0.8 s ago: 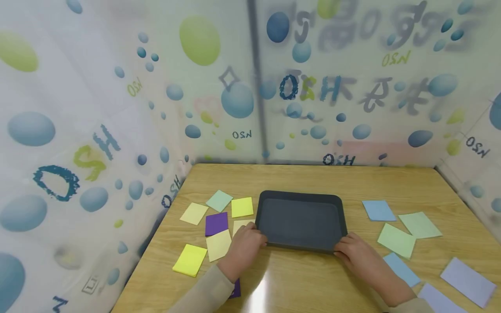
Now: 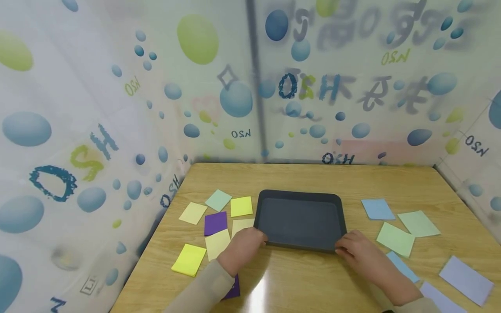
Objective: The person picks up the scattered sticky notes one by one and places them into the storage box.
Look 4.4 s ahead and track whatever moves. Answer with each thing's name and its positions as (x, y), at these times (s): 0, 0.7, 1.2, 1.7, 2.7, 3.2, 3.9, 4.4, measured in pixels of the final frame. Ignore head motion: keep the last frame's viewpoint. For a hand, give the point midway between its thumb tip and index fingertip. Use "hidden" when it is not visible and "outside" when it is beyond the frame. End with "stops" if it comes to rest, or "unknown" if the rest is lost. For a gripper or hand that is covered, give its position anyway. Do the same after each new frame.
light blue sticky note pad: (401, 269) (401, 269) (401, 269) (395, 274) (395, 274) (396, 270) (390, 260) (384, 250)
right hand: (331, 252) (356, 245) (368, 257) (371, 263) (373, 261) (376, 256) (376, 245) (374, 236)

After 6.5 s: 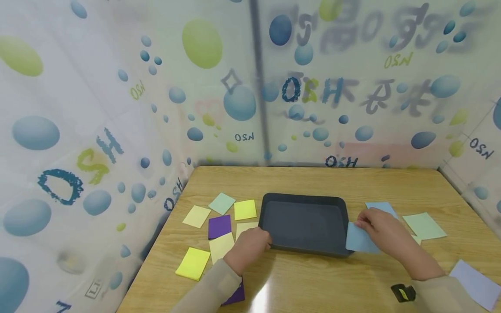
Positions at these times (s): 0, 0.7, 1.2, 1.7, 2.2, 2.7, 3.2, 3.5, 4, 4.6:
light blue sticky note pad: (363, 238) (351, 236) (343, 233) (341, 235) (339, 237) (338, 237) (335, 238) (333, 238) stops
right hand: (352, 226) (341, 224) (332, 222) (328, 222) (328, 223) (328, 222) (324, 222) (322, 223) (321, 224) (323, 228)

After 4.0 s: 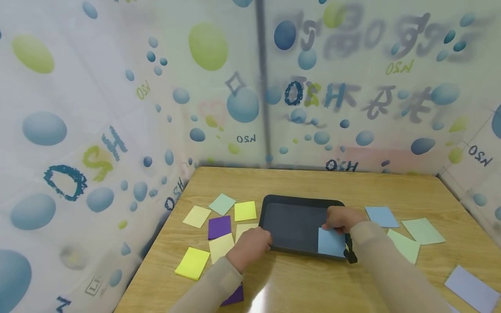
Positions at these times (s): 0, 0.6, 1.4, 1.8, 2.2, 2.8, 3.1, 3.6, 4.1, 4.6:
right hand: (321, 226) (322, 230) (323, 231) (322, 230) (321, 225) (324, 222) (325, 223) (331, 219) (344, 219) (354, 218)

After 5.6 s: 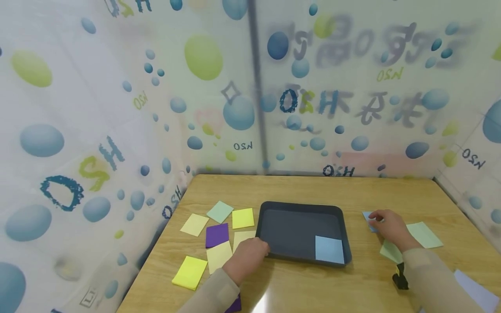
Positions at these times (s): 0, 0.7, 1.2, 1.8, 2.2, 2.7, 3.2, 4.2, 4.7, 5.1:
right hand: (366, 220) (366, 218) (365, 218) (366, 217) (369, 216) (374, 212) (379, 211) (376, 210) (376, 210) (366, 208)

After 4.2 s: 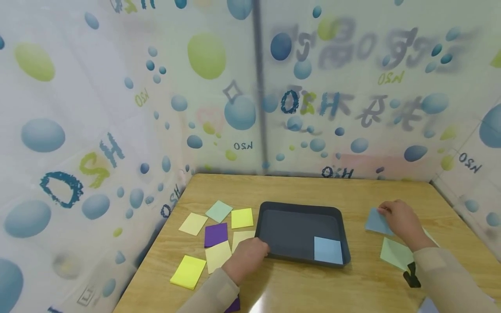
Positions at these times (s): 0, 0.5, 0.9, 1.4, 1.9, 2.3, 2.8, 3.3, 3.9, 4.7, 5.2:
light blue sticky note pad: (380, 223) (379, 222) (372, 221) (358, 218) (346, 217) (337, 218) (327, 220) (328, 224) (328, 226) (329, 227) (329, 235)
right hand: (375, 211) (375, 212) (366, 210) (353, 208) (340, 207) (330, 207) (320, 210) (321, 214) (321, 216) (322, 217) (321, 224)

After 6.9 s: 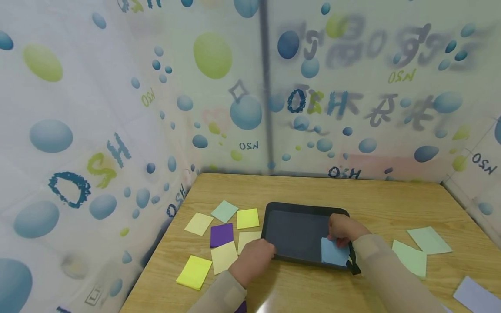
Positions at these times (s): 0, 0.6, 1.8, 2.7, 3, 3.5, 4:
right hand: (327, 237) (327, 237) (329, 231) (341, 231) (349, 233) (365, 237) (379, 242)

